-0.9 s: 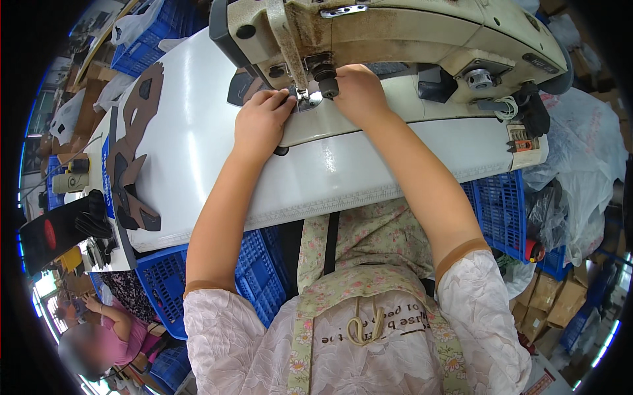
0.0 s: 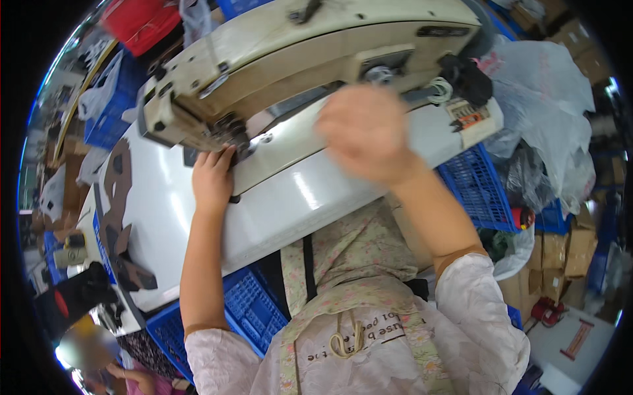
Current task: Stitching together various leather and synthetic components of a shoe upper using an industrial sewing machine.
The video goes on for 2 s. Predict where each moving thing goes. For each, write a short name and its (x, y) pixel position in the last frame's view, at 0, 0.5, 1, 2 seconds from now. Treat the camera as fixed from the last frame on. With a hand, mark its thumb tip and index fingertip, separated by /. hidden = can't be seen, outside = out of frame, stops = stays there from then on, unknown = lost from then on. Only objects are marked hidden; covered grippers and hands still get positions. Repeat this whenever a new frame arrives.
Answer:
right hand: (331, 128)/(327, 125) (487, 26)/(486, 29) (489, 39)/(484, 43) (468, 129)/(465, 125)

